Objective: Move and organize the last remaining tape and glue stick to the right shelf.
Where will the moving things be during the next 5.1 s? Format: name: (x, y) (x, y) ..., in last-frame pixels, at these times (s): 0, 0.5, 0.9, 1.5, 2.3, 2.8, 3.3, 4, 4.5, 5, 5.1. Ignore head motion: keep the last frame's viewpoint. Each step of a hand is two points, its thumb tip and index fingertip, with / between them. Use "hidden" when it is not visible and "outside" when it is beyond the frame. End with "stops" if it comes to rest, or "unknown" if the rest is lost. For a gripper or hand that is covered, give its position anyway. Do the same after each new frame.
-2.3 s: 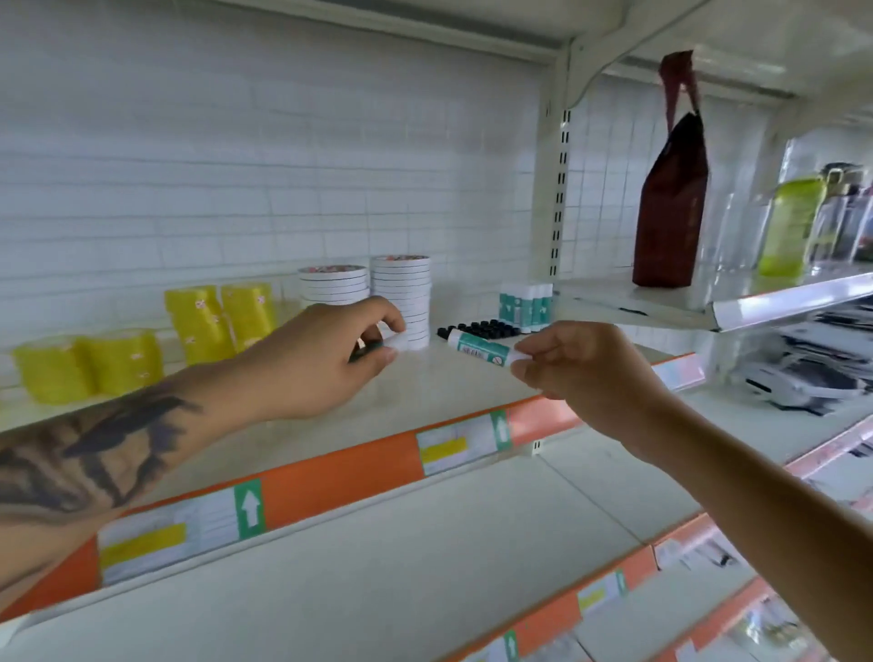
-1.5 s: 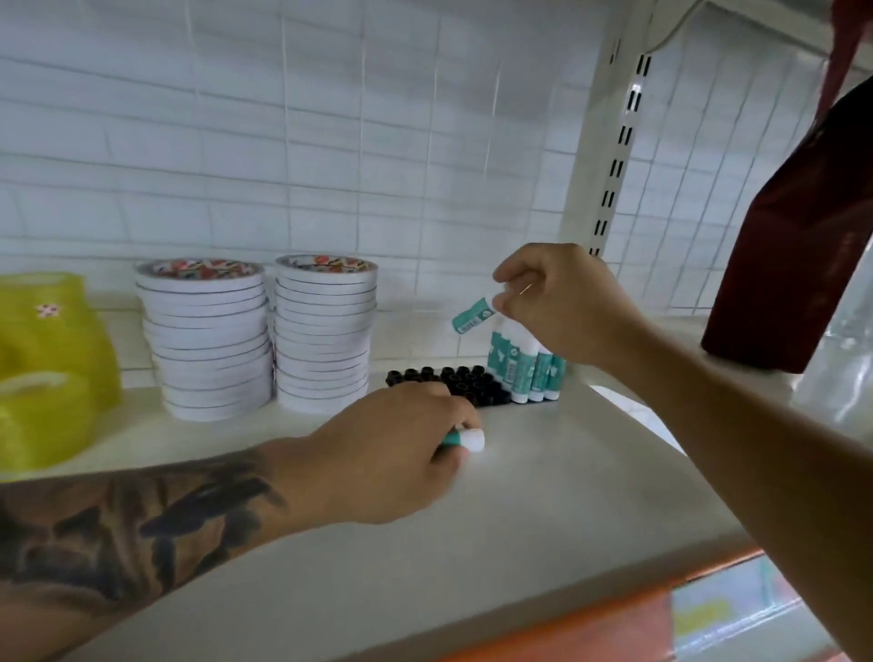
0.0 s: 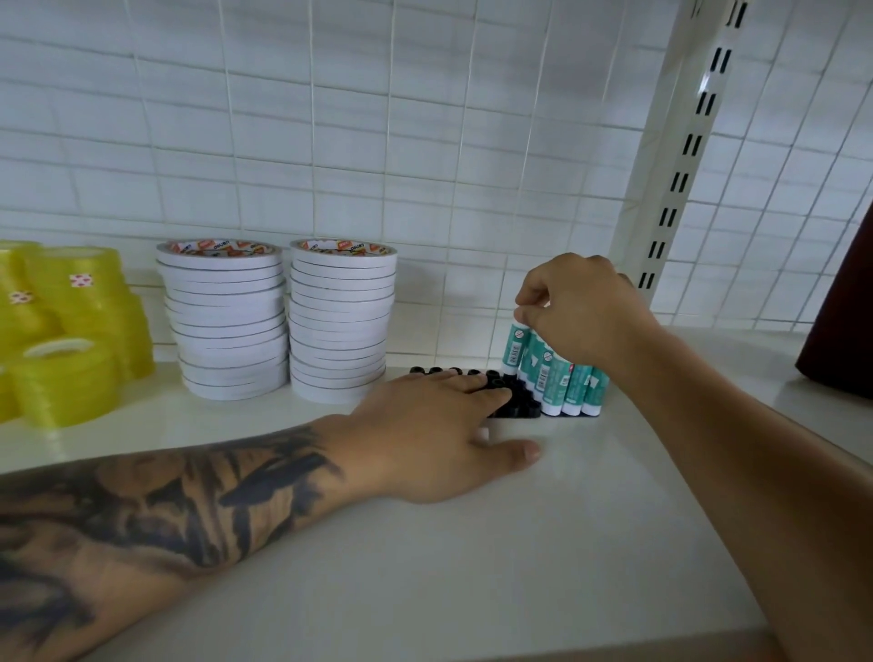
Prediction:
green and white glue stick: (482, 433) (462, 433) (446, 433) (475, 329) (524, 362) (535, 364) hidden hidden hidden hidden hidden
left hand: (539, 442)/(516, 378) (538, 449)/(519, 372) (445, 441)/(435, 424) (494, 341)/(482, 340) (510, 451)/(495, 382) (511, 440)/(497, 374) outside unknown
right hand: (522, 303)/(524, 303) (516, 320)/(515, 305) (484, 315)/(482, 293) (479, 285)/(500, 272) (522, 318)/(528, 314) (516, 318)/(520, 291) outside unknown

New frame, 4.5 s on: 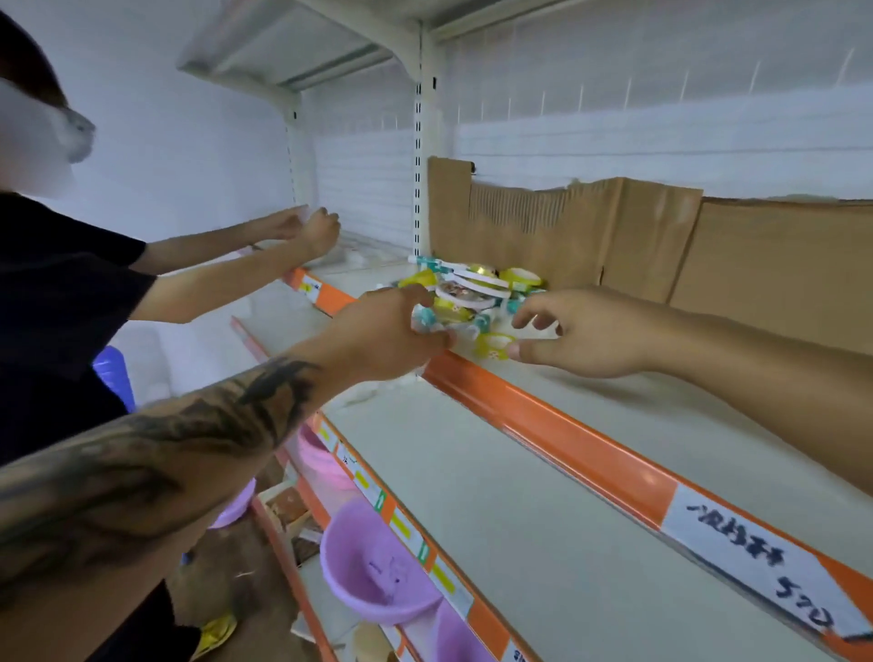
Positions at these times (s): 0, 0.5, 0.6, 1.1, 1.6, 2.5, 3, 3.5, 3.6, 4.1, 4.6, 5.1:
green and white glue stick: hidden hidden hidden hidden (507, 367) outside hidden hidden hidden hidden hidden hidden
small yellow tape roll: (496, 347) (492, 343) (493, 344) (517, 356) (672, 412) outside hidden hidden hidden hidden hidden hidden
left hand: (453, 335)/(431, 304) (443, 328)/(442, 278) (442, 325)/(440, 276) (427, 311)/(436, 318) (516, 337)/(521, 349) outside unknown
right hand: (503, 351)/(507, 328) (469, 352)/(485, 331) (468, 352)/(484, 327) (483, 361)/(511, 340) (619, 420)/(657, 382) outside unknown

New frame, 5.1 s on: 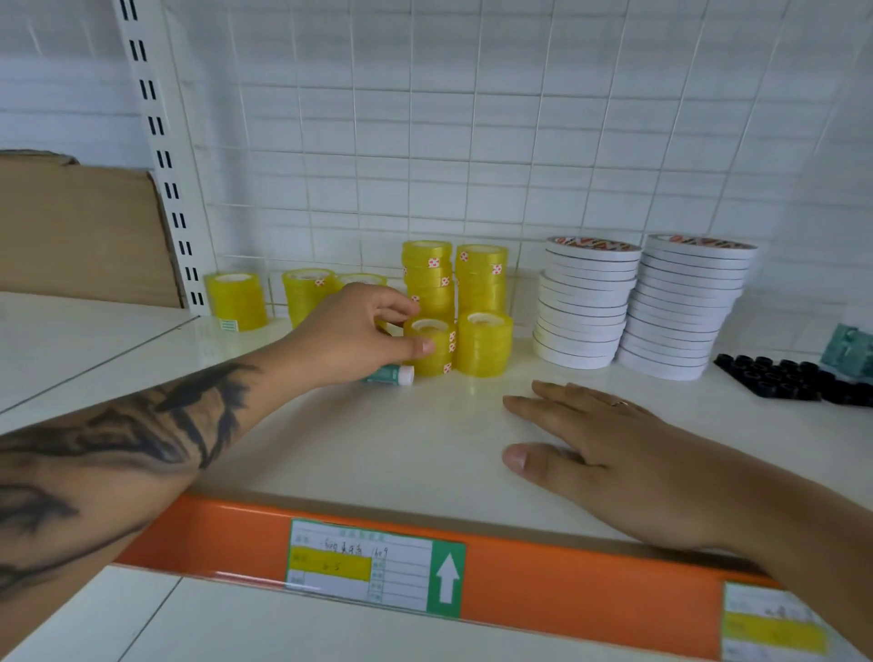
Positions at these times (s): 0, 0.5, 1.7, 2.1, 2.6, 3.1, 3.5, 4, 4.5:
green and white glue stick: (387, 374) (368, 372) outside outside outside hidden hidden hidden hidden
left hand: (442, 352)/(425, 312) (376, 377)/(377, 367) outside outside/(865, 371) outside/(851, 384) outside/(821, 393) (284, 468)/(321, 399) outside outside
right hand: (516, 454)/(497, 386) (518, 455)/(496, 391) outside outside outside (857, 349)/(848, 304) (440, 448)/(437, 350) outside outside

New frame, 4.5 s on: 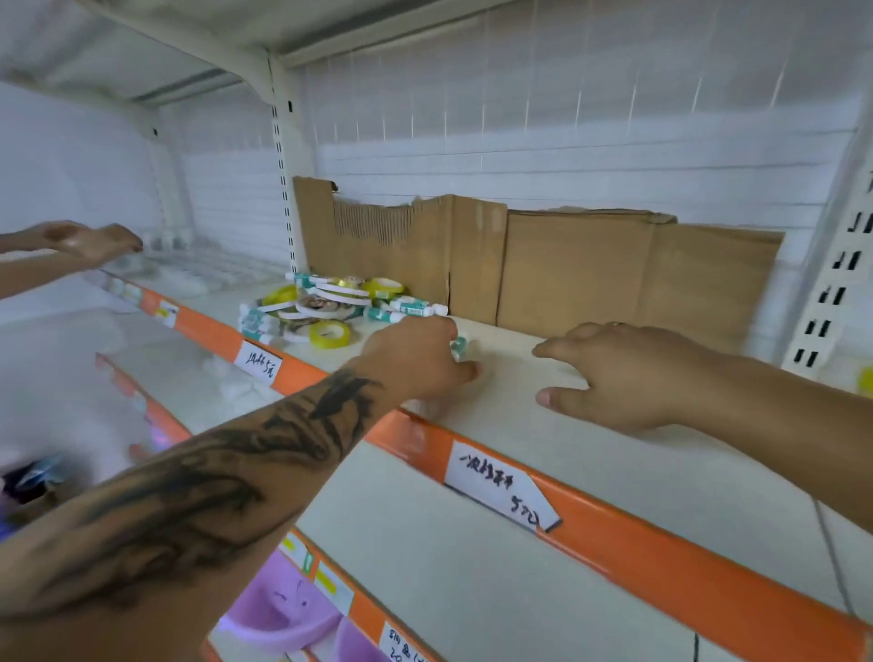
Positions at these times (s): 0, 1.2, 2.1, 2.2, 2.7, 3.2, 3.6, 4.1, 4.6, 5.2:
green and white glue stick: (457, 347) (318, 297) outside outside hidden hidden hidden hidden hidden hidden
small yellow tape roll: (329, 334) (315, 320) hidden hidden hidden hidden hidden hidden hidden hidden
left hand: (484, 367)/(453, 340) (278, 291)/(287, 291) outside unknown
right hand: (533, 391)/(525, 344) (323, 342)/(338, 329) unknown

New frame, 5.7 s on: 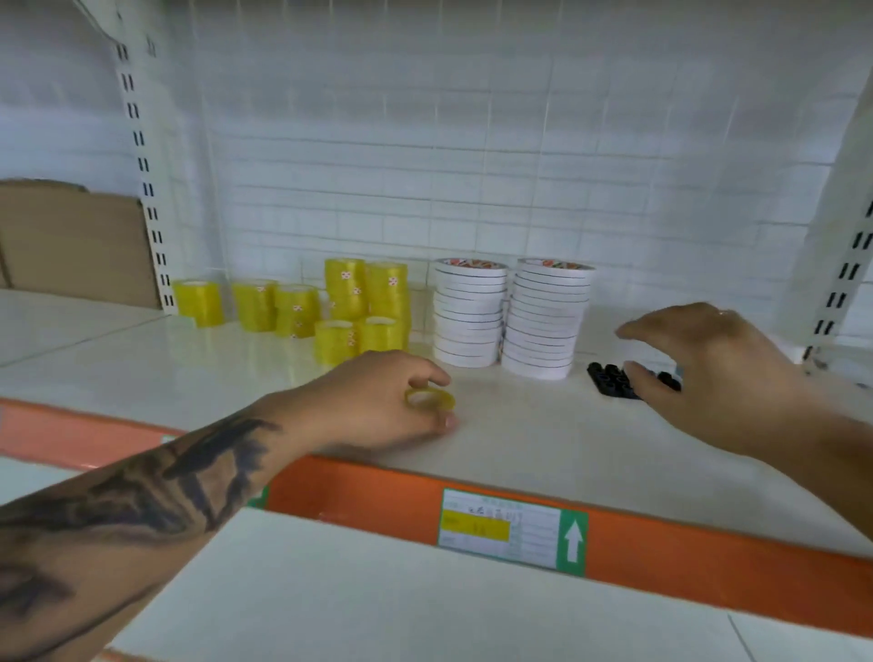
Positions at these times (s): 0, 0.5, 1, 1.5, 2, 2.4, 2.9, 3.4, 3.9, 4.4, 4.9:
small yellow tape roll: (430, 401) (297, 357) (230, 336) (380, 312) stops
left hand: (461, 425)/(450, 379) (302, 388)/(327, 301) (213, 357)/(241, 275) (170, 384)/(243, 353) (164, 382)/(249, 359) (33, 330)/(82, 318) outside outside outside outside outside
right hand: (634, 375)/(623, 340) (318, 391)/(325, 353) (228, 361)/(239, 345) (364, 320)/(380, 313) (355, 325)/(379, 308) (156, 353)/(209, 315) outside outside outside outside outside

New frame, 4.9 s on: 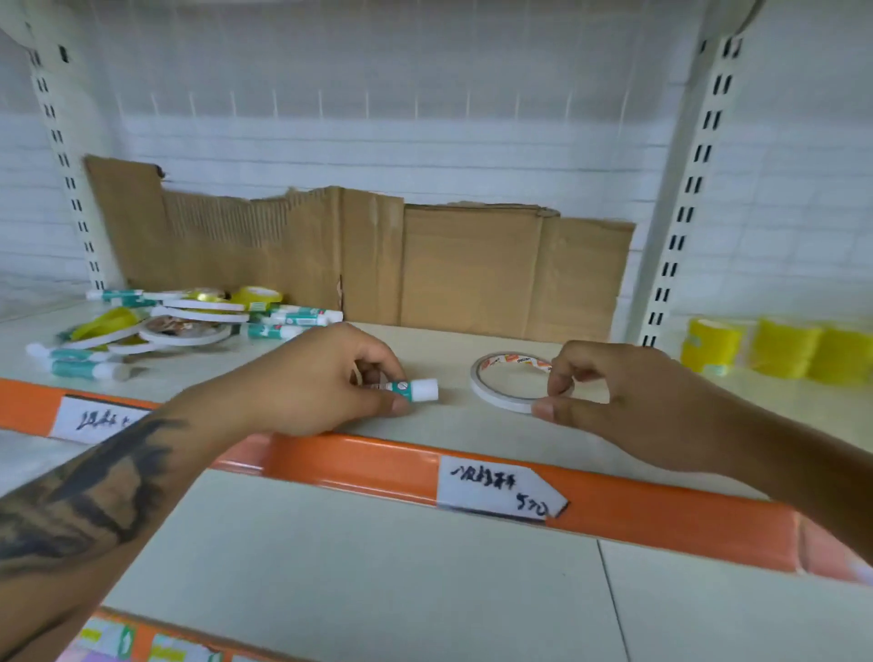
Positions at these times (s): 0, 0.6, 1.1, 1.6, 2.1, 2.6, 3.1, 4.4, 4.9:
green and white glue stick: (405, 390) outside outside outside outside outside outside outside outside
thin white tape roll: (520, 382) outside outside outside outside outside outside outside outside
left hand: (407, 406)/(404, 398) outside outside outside outside outside outside outside outside
right hand: (537, 408)/(553, 395) outside outside outside outside outside outside outside outside

